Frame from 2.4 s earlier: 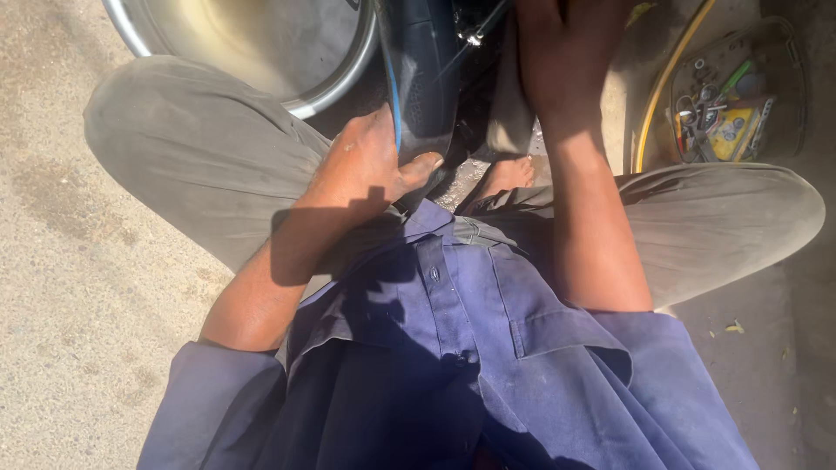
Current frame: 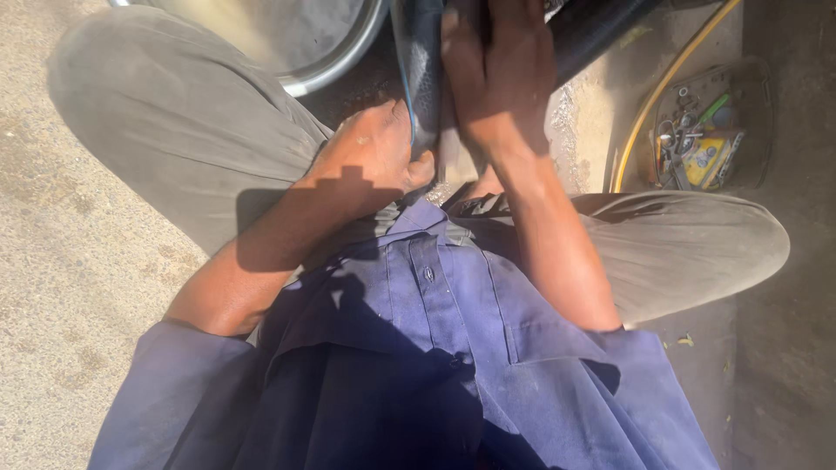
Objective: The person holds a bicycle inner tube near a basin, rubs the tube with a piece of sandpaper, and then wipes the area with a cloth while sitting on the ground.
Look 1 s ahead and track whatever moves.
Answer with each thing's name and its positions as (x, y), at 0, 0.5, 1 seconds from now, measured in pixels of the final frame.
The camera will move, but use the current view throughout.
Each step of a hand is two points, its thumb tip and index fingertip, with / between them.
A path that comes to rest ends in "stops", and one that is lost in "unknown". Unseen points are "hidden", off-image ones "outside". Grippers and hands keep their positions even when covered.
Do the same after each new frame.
black inner tube with blue stripe: (423, 72) (431, 78) (442, 60)
left hand: (426, 157)/(412, 118) (438, 155)/(419, 115) (441, 148)/(422, 101)

